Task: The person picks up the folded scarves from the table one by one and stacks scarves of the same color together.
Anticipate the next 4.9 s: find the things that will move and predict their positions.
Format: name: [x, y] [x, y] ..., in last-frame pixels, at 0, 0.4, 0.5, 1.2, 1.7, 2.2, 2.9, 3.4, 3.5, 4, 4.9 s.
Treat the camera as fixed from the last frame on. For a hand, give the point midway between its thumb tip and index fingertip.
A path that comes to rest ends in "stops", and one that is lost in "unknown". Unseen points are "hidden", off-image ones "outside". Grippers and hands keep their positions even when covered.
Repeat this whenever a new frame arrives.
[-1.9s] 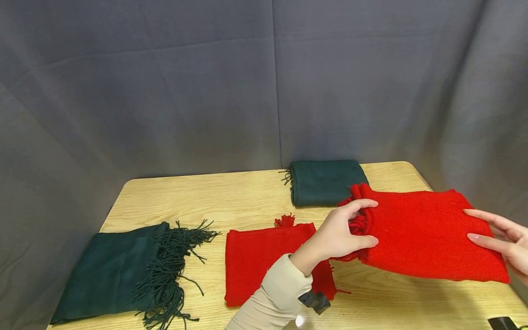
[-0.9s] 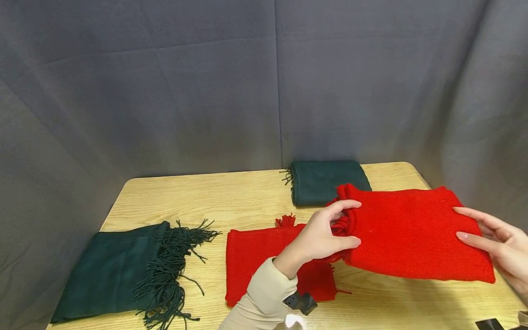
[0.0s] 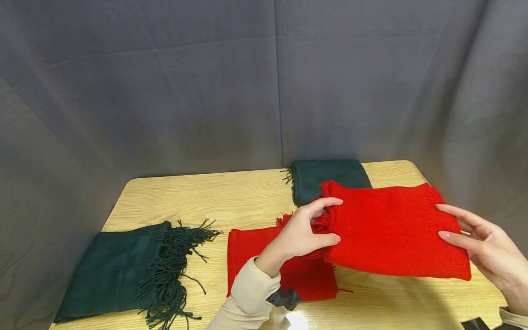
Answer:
folded red scarf: [392, 231] [382, 231] [378, 231] [356, 229] [342, 228] [330, 227] [312, 227] [300, 229] [299, 230] [290, 234] [278, 246]
left hand: [338, 216] [328, 217] [325, 217] [304, 215] [291, 215] [282, 215] [265, 218] [256, 220] [255, 221] [247, 226] [240, 239]
right hand: [430, 217] [422, 218] [418, 217] [393, 213] [381, 213] [370, 210] [350, 210] [339, 211] [338, 212] [327, 216] [313, 228]

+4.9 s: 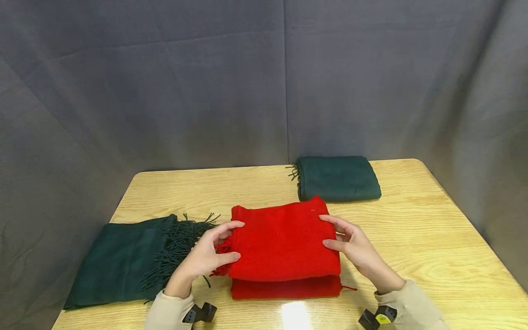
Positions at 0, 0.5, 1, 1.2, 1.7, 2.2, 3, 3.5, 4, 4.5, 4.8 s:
folded red scarf: [283, 243] [280, 252] stops
left hand: [245, 235] [247, 245] [246, 251] [246, 252] [247, 253] [240, 248] [240, 242] [243, 242] stops
right hand: [318, 225] [315, 236] [315, 239] [316, 241] [316, 244] [326, 240] [327, 240] [318, 244] [314, 242] stops

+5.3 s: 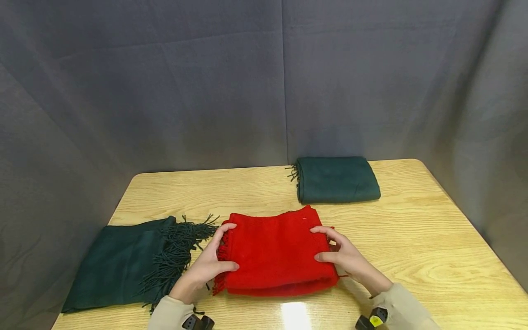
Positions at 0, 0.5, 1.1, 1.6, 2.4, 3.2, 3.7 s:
folded red scarf: [276, 251] [270, 243] [262, 232] [258, 225] [254, 214] [251, 204] hidden
folded red scarf: [281, 291] [275, 283] [267, 271] [262, 263] [258, 250] [255, 239] hidden
left hand: [241, 241] [236, 233] [229, 222] [225, 216] [223, 205] [223, 197] unknown
right hand: [310, 239] [306, 231] [299, 222] [294, 214] [290, 205] [286, 196] unknown

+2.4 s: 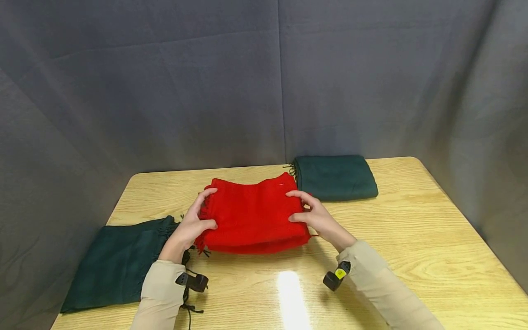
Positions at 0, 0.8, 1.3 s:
folded red scarf: [256, 248] [253, 238] hidden

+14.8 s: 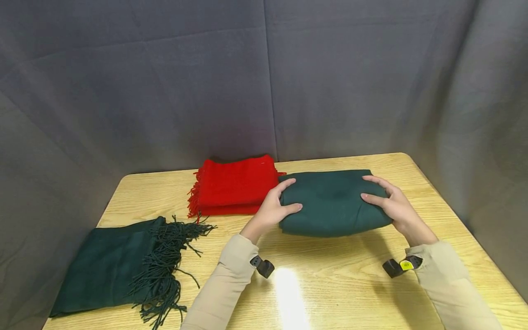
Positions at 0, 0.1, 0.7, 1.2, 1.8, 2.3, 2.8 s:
folded dark green scarf: [332, 203] [331, 204] [326, 207] [320, 212] [309, 218] [298, 227] [288, 236]
left hand: [298, 190] [297, 191] [290, 195] [284, 199] [273, 205] [262, 214] [252, 224]
right hand: [356, 184] [356, 185] [353, 188] [350, 192] [342, 201] [334, 213] [325, 221]

